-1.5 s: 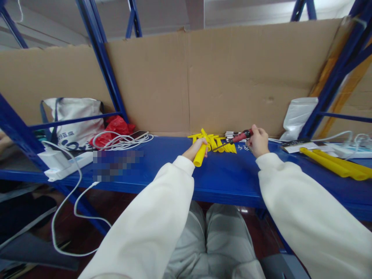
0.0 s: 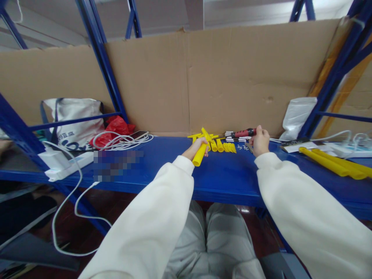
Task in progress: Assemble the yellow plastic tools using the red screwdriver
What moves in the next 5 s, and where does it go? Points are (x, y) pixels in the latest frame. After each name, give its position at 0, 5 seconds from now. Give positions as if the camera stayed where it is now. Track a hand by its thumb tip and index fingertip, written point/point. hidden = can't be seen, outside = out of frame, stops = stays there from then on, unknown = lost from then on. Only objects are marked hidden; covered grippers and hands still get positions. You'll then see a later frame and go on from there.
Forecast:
right hand: (258, 118)/(256, 129) (245, 123)/(249, 131)

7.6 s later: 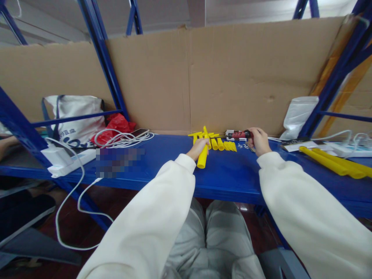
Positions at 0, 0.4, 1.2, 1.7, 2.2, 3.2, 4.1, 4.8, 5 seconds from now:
red and black screwdriver: (240, 134) (240, 133) (241, 133) (242, 134) (243, 135) (241, 135) (240, 135) (238, 141) (229, 145)
right hand: (245, 125)/(250, 131) (244, 124)/(250, 129) (248, 123)/(253, 130) (250, 121)/(252, 130) (252, 119)/(251, 130) (246, 125)/(252, 132) (245, 125)/(252, 132) (242, 128)/(249, 134) (230, 137)/(237, 141)

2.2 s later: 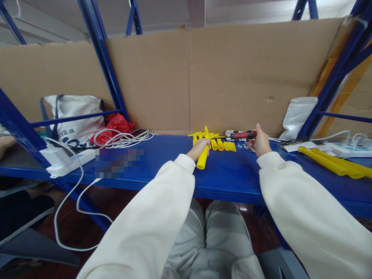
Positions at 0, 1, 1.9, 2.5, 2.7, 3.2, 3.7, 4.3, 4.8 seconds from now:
red and black screwdriver: (242, 135) (241, 135) (240, 136) (238, 141) (229, 145) (218, 153) stops
left hand: (211, 144)/(208, 142) (209, 144)/(208, 143) (209, 145)/(208, 143) (210, 145)/(209, 143) (211, 145)/(210, 143) (213, 146)/(213, 146) (216, 149)/(217, 151) (218, 149)/(216, 150) (211, 140)/(212, 141)
right hand: (252, 120)/(251, 130) (245, 125)/(251, 132) (245, 125)/(252, 132) (241, 128)/(248, 134) (230, 137)/(237, 142) (220, 146)/(223, 144) (220, 147)/(224, 146) (221, 146)/(226, 146) (247, 140)/(246, 142)

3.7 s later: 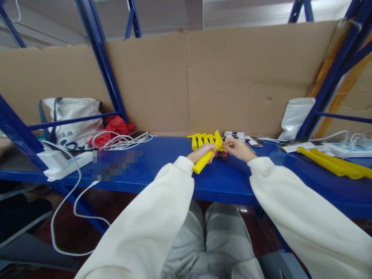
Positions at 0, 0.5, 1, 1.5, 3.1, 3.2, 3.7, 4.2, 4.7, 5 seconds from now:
red and black screwdriver: (219, 154) (219, 154) (219, 154) (219, 154) (219, 154) (219, 154) (219, 154) (215, 155) (217, 150) (235, 139)
yellow plastic T-shaped tool: (208, 157) (208, 157) (204, 152) (204, 152) (234, 147) (228, 147) (200, 148) (201, 152) stops
left hand: (216, 150)/(216, 152) (217, 150)/(215, 152) (210, 142)/(211, 143) (211, 141)/(212, 142) (240, 142)/(242, 139) unknown
right hand: (219, 148)/(224, 147) (221, 147)/(225, 147) (246, 141)/(245, 143) (248, 147)/(245, 149) (247, 145)/(244, 147) (246, 147)/(241, 148) (245, 151)/(239, 151) (222, 155)/(226, 157) (222, 148)/(229, 149) (240, 126)/(247, 132)

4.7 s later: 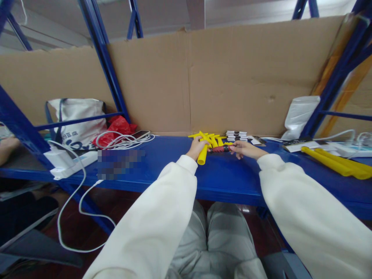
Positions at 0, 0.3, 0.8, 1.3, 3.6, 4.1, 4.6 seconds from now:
red and black screwdriver: (220, 150) (237, 138) (240, 132) (241, 132) (241, 131) (243, 130) (245, 132)
right hand: (224, 147)/(231, 149) (243, 125)/(249, 131) (249, 123)/(254, 129) (249, 123)/(255, 130) (251, 121)/(255, 130) (255, 122)/(257, 127) (256, 121)/(256, 129)

